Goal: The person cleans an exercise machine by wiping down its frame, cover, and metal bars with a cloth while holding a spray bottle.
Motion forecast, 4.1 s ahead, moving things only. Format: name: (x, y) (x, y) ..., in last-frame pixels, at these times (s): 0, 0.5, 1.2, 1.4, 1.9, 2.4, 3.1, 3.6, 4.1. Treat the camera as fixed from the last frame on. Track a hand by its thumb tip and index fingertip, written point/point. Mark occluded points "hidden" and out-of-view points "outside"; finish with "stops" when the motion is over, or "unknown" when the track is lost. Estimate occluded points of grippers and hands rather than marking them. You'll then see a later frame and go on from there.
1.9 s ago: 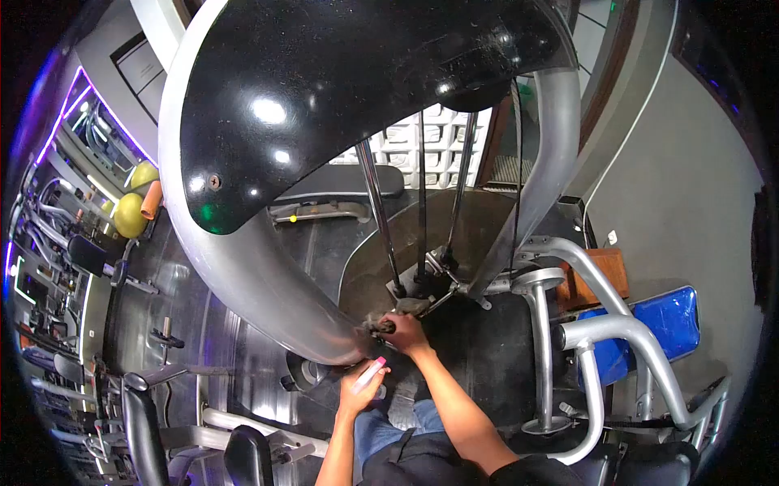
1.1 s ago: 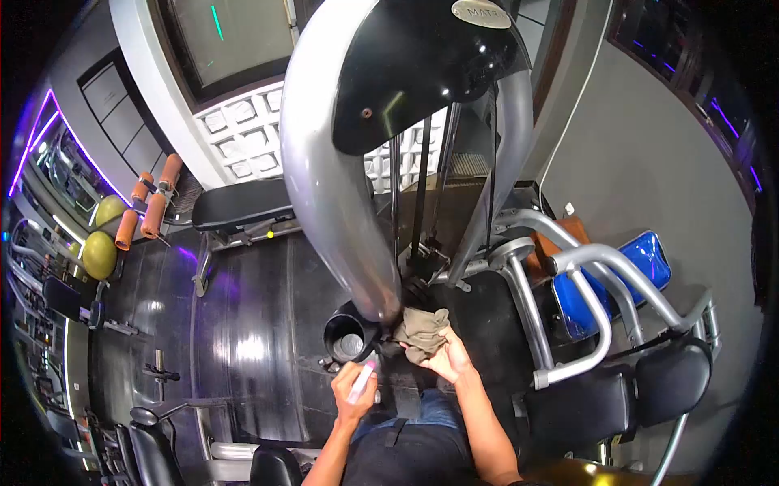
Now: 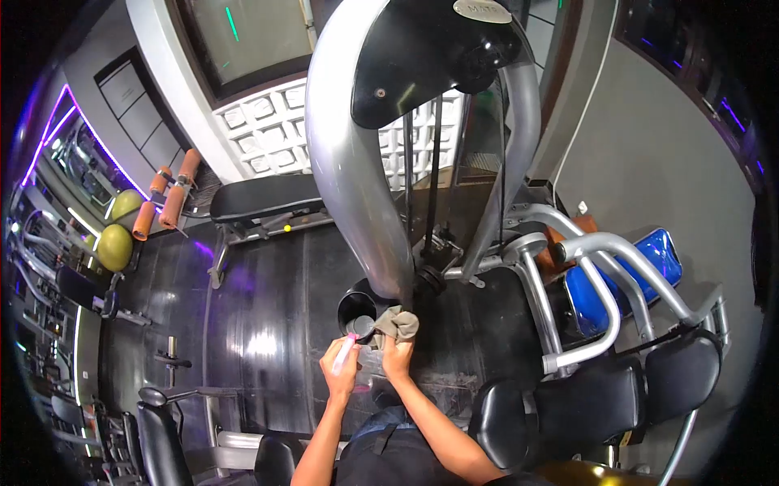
clear spray bottle with pink nozzle: (346, 356) (336, 365) (330, 321) (328, 319) (326, 328) (322, 329) (317, 337) (318, 339) (308, 336)
gray-beige cleaning cloth: (396, 324) (398, 316) (409, 334) (402, 336) (392, 351) (364, 357) (353, 355) (359, 361) (342, 361)
left hand: (356, 344)/(355, 337) (342, 335)/(346, 333) (344, 325)/(348, 325) (343, 326)/(348, 325) (338, 338)/(344, 337) (337, 338)/(341, 340) (337, 336)/(342, 340) (336, 336)/(341, 341) (327, 333)/(332, 335)
right hand: (385, 326)/(393, 315) (392, 317)/(403, 302) (406, 327)/(415, 321) (399, 330)/(421, 321) (382, 343)/(401, 343) (364, 352)/(376, 353) (351, 356)/(358, 344) (355, 365)/(366, 353) (363, 351)/(355, 343)

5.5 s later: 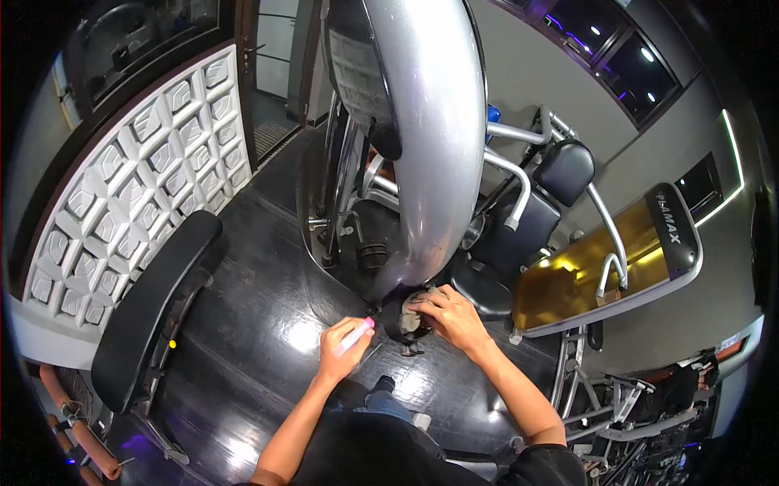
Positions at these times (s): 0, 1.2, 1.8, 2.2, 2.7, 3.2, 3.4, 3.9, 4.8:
clear spray bottle with pink nozzle: (353, 339) (374, 318) (370, 316) (369, 318) (364, 318) (361, 320) (366, 324) (343, 355) (298, 378)
gray-beige cleaning cloth: (414, 315) (432, 320) (405, 337) (416, 330) (390, 328) (403, 323) (414, 319) (401, 309) (410, 294)
left hand: (370, 329)/(368, 326) (398, 314)/(386, 308) (394, 313)/(383, 307) (392, 313)/(381, 308) (382, 316)/(379, 309) (379, 318)/(376, 311) (385, 313)/(383, 309) (351, 326)/(354, 329) (304, 351)/(307, 354)
right hand: (427, 316)/(412, 300) (402, 330)/(405, 327) (399, 316)/(395, 312) (419, 308)/(407, 303) (408, 325)/(397, 316) (403, 303)/(395, 303) (410, 315)/(412, 298) (402, 324)/(407, 295) (372, 308)/(375, 301)

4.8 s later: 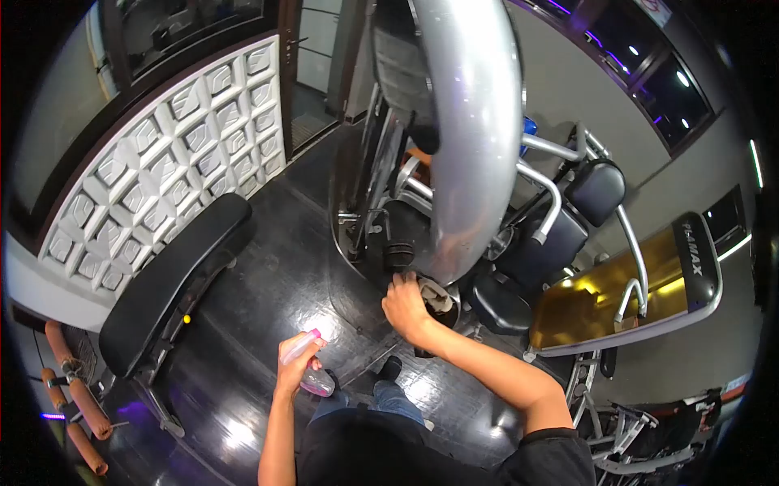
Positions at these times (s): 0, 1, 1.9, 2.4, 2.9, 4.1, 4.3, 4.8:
clear spray bottle with pink nozzle: (309, 364) (305, 376) (315, 385) (315, 379) (330, 382) (359, 319) (360, 311) (312, 284)
gray-beige cleaning cloth: (432, 295) (402, 299) (406, 338) (390, 383) (414, 371) (373, 347) (375, 348) (383, 295)
left hand: (319, 339)/(322, 342) (319, 350)/(320, 355) (332, 365)/(328, 373) (333, 358)/(330, 364) (350, 363)/(346, 368) (385, 302)/(375, 304) (383, 298)/(373, 302) (339, 276)/(334, 282)
right hand: (392, 305)/(397, 299) (397, 345)/(397, 340) (410, 369)/(412, 365) (388, 380)/(385, 371) (435, 360)/(427, 355) (385, 335)/(372, 330) (388, 337)/(376, 333) (405, 294)/(402, 285)

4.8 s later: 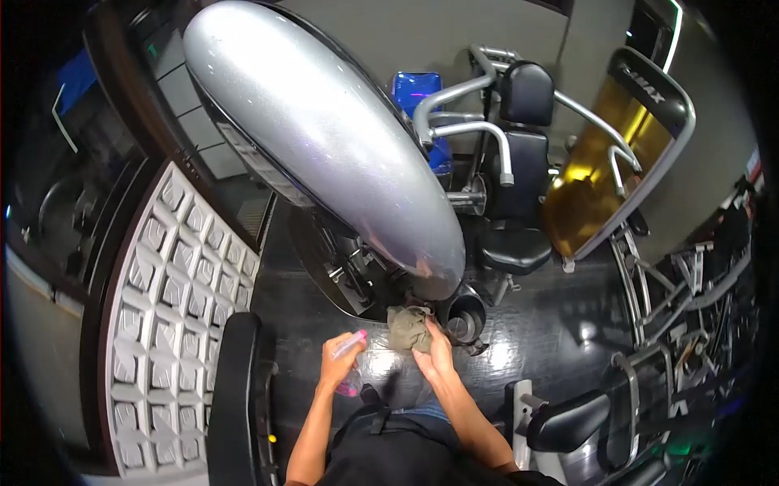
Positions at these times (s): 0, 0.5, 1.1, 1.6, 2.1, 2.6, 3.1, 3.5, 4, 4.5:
clear spray bottle with pink nozzle: (347, 361) (334, 368) (330, 377) (335, 375) (328, 357) (328, 362) (327, 363) (328, 362) (325, 357) (320, 362)
gray-beige cleaning cloth: (409, 328) (403, 315) (385, 300) (380, 291) (394, 318) (414, 310) (418, 308) (424, 303) (359, 270) (412, 272)
left hand: (363, 340)/(363, 346) (350, 350)/(350, 354) (343, 359)/(345, 363) (349, 358)/(348, 364) (342, 342)/(340, 347) (344, 349)/(343, 355) (343, 350)/(341, 356) (342, 350)/(341, 356) (339, 342)/(339, 349) (331, 349)/(332, 355)
right hand: (426, 316)/(419, 309) (421, 311)/(413, 303) (406, 284)/(400, 274) (410, 288)/(399, 279) (413, 310)/(420, 306) (413, 307)/(430, 302) (422, 304)/(442, 288) (427, 309)/(428, 296) (379, 301)/(372, 280) (403, 300)/(404, 286)

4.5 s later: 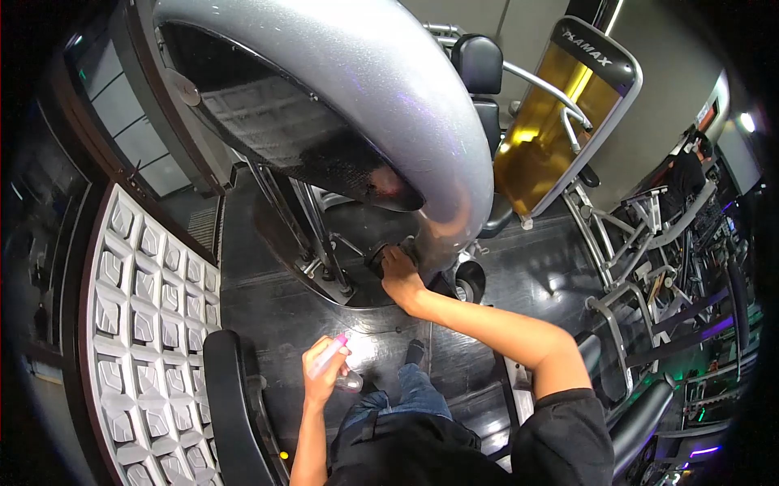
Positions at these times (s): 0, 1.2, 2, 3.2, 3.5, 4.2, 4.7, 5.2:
clear spray bottle with pink nozzle: (337, 364) (350, 348) (356, 341) (335, 351) (339, 353) (325, 355) (328, 341) (338, 334)
gray-beige cleaning cloth: (402, 250) (464, 263) (481, 254) (444, 262) (410, 219) (433, 243) (448, 260) (455, 250)
left hand: (345, 347)/(347, 353) (364, 330)/(362, 339) (371, 322)/(372, 330) (346, 330)/(350, 336) (352, 331)/(357, 338) (333, 337)/(339, 342) (339, 322)/(343, 328) (354, 317)/(359, 322)
right hand: (398, 280)/(396, 266) (458, 268)/(462, 251) (471, 251)/(492, 251) (426, 296)/(423, 287) (400, 271)/(397, 242) (405, 275)/(400, 251) (450, 278)/(443, 280) (457, 252)/(467, 240)

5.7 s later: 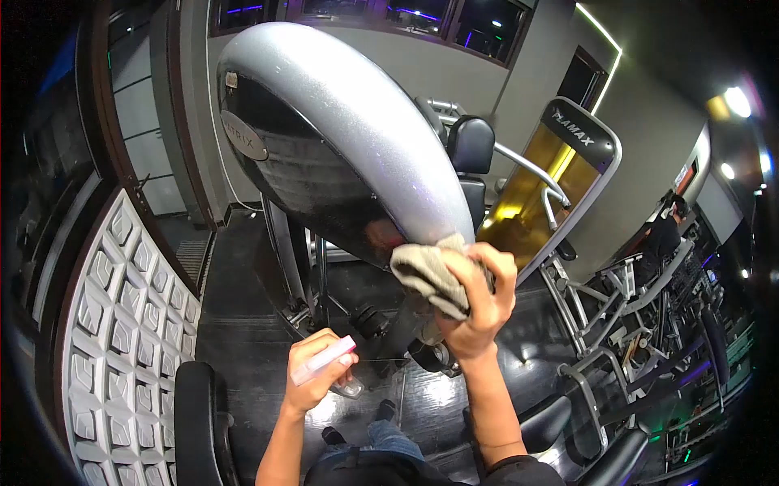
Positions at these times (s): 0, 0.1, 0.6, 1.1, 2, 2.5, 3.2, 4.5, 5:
clear spray bottle with pink nozzle: (333, 367) (336, 365) (323, 369) (316, 360) (311, 331) (301, 332) (272, 338) (283, 278) (260, 244)
gray-beige cleaning cloth: (432, 276) (427, 265) (443, 289) (423, 291) (406, 258) (371, 232) (344, 226) (377, 131) (428, 226)
left hand: (349, 355)/(354, 356) (353, 353)/(358, 355) (343, 358)/(346, 358) (340, 348)/(342, 345) (331, 305)/(333, 315) (320, 305)/(325, 316) (291, 315)/(300, 322) (303, 241)/(314, 254) (291, 188)/(292, 213)
right hand: (427, 279)/(445, 253) (423, 272)/(440, 242) (433, 293)/(451, 267) (438, 298)/(425, 271) (418, 288)/(396, 251) (385, 259)/(364, 229) (358, 252)/(367, 242) (387, 136)/(381, 105) (440, 241)/(423, 203)

